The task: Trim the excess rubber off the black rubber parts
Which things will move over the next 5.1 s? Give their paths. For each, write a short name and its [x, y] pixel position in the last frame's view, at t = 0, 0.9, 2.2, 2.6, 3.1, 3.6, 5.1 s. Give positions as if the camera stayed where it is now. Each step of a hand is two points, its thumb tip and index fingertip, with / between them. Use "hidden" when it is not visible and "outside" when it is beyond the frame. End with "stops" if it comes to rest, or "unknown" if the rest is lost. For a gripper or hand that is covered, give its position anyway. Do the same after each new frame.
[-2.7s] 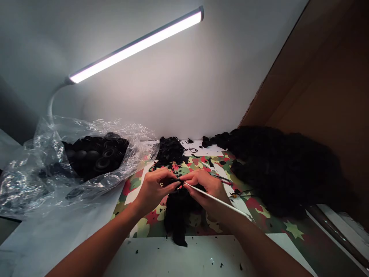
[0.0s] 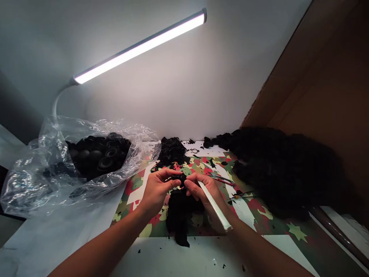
white-handled trimming knife: [213, 204] [206, 212] [228, 185] [220, 182] [207, 172] [211, 169] [204, 208]
left hand: [182, 181]/[181, 174] [178, 184]/[181, 183] [186, 187]/[185, 175] [186, 188]/[182, 177] [185, 187]/[181, 177] [184, 185]/[182, 177] [184, 184]/[182, 172]
right hand: [184, 180]/[186, 188] [185, 189]/[181, 190] [197, 169]/[194, 175] [193, 174]/[194, 183] [189, 177]/[192, 186] [190, 178]/[190, 186] [196, 176]/[192, 181]

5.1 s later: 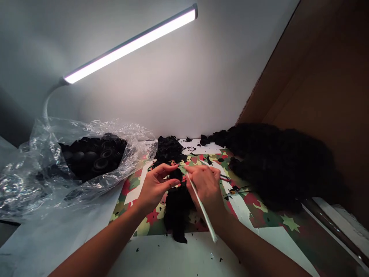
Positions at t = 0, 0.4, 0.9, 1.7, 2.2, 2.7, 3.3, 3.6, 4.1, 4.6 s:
white-handled trimming knife: [200, 204] [213, 174] [224, 176] [225, 165] [203, 208] [194, 209] [190, 208] stops
small metal snips: [223, 178] hidden hidden [218, 152] [184, 176] [181, 181] stops
left hand: [181, 182]/[178, 170] [173, 175]/[176, 164] [170, 171]/[175, 159] [172, 177]/[172, 161] [179, 180]/[176, 166] [179, 180]/[175, 166] [178, 178]/[173, 165] [176, 178]/[171, 165] [178, 179]/[171, 166] [179, 180]/[172, 167]
right hand: [192, 173]/[188, 179] [197, 166]/[200, 171] [203, 159]/[199, 161] [216, 156]/[211, 154] [188, 178]/[181, 167] [186, 183]/[177, 174] stops

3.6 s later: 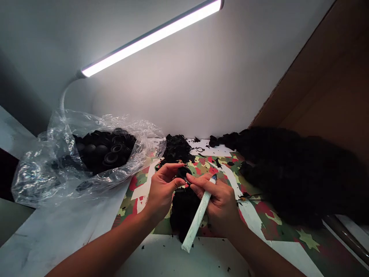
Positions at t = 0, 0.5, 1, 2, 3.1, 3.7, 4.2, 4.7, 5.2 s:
white-handled trimming knife: [199, 213] [198, 214] [198, 213] [199, 217] [200, 211] [229, 171] [232, 192] [214, 215] [214, 218]
round black rubber part: [183, 175] [183, 175] [184, 176] [184, 177] [187, 183] [190, 181] [189, 177] [186, 178] [186, 180]
small metal snips: [191, 183] [190, 183] [191, 184] [190, 186] [195, 183] [205, 172] [214, 163] [195, 185] [193, 188]
left hand: [187, 180]/[182, 165] [188, 180]/[182, 167] [189, 182]/[183, 167] [189, 183]/[183, 170] [192, 188]/[195, 181] [194, 192]/[188, 173] [188, 181]/[190, 165] [189, 182]/[189, 168] [191, 185]/[192, 171]
right hand: [194, 186]/[187, 176] [193, 185]/[185, 175] [195, 186]/[187, 176] [192, 188]/[185, 179] [196, 193]/[196, 194] [226, 165]/[229, 166] [217, 163]/[208, 153] [199, 188]/[191, 178] [198, 189]/[190, 182]

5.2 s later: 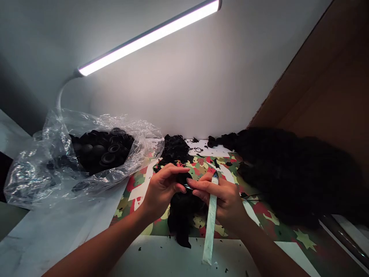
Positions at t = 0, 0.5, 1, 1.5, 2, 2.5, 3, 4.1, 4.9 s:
small metal snips: [191, 188] [191, 186] [191, 187] [195, 181] [192, 184] stops
left hand: [188, 185]/[189, 171] [187, 185]/[187, 170] [189, 185]/[188, 171] [184, 181]/[185, 170] [186, 181]/[187, 170] [186, 181]/[187, 172] [188, 183]/[187, 174] [188, 183]/[185, 174] [188, 184]/[184, 177]
right hand: [196, 190]/[188, 182] [196, 189]/[187, 181] [196, 188]/[187, 180] [196, 182]/[189, 174] [197, 186]/[189, 177] [199, 187]/[190, 178] [198, 188]/[189, 180] [197, 187]/[189, 178] [196, 186]/[188, 179]

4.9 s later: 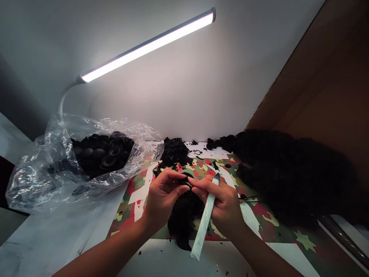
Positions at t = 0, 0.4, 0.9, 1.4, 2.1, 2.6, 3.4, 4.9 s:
white-handled trimming knife: [205, 216] [207, 219] [204, 218] [219, 187] [222, 174] [214, 191] [218, 203] [220, 198]
round black rubber part: hidden hidden hidden hidden hidden [205, 176] [184, 179] [183, 178]
small metal snips: [192, 186] [191, 186] [191, 186] [212, 166] [224, 173] [226, 174] [231, 177] [231, 177]
ragged black rubber sheet: [184, 214] [184, 214] [184, 214] [184, 214] [184, 214] [191, 211] [186, 210] [186, 209]
left hand: [188, 186]/[184, 179] [186, 186]/[184, 178] [186, 186]/[185, 179] [188, 186]/[191, 183] [109, 145]/[105, 152] [207, 180]/[209, 175] [189, 183]/[185, 173] [188, 182]/[189, 168]
right hand: [195, 188]/[187, 180] [194, 189]/[187, 180] [195, 188]/[186, 179] [215, 165]/[209, 157] [223, 164]/[220, 167] [203, 186]/[199, 175] [193, 184]/[193, 185] [194, 182]/[194, 187]

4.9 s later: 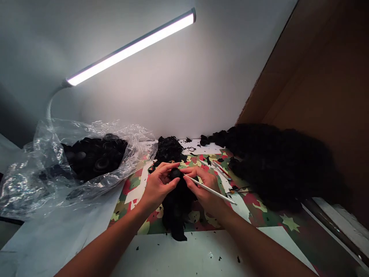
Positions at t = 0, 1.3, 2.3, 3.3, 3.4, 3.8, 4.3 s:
white-handled trimming knife: [210, 190] hidden hidden [191, 190] [191, 191] [208, 194] [189, 203]
round black rubber part: [175, 175] [177, 182] [184, 186] [178, 177] [177, 177] [176, 178] [178, 183]
ragged black rubber sheet: [178, 203] [182, 205] [183, 208] [180, 211] stops
left hand: [180, 178]/[181, 164] [184, 185]/[182, 177] [184, 186]/[182, 190] [184, 181]/[182, 167] [183, 183]/[181, 166] [181, 182]/[174, 178] [187, 189]/[176, 185]
right hand: [185, 177]/[185, 182] [196, 164]/[197, 169] [193, 176]/[191, 177] [190, 178]/[185, 179] [190, 177]/[185, 181] [192, 175]/[181, 177] [183, 181]/[182, 186]

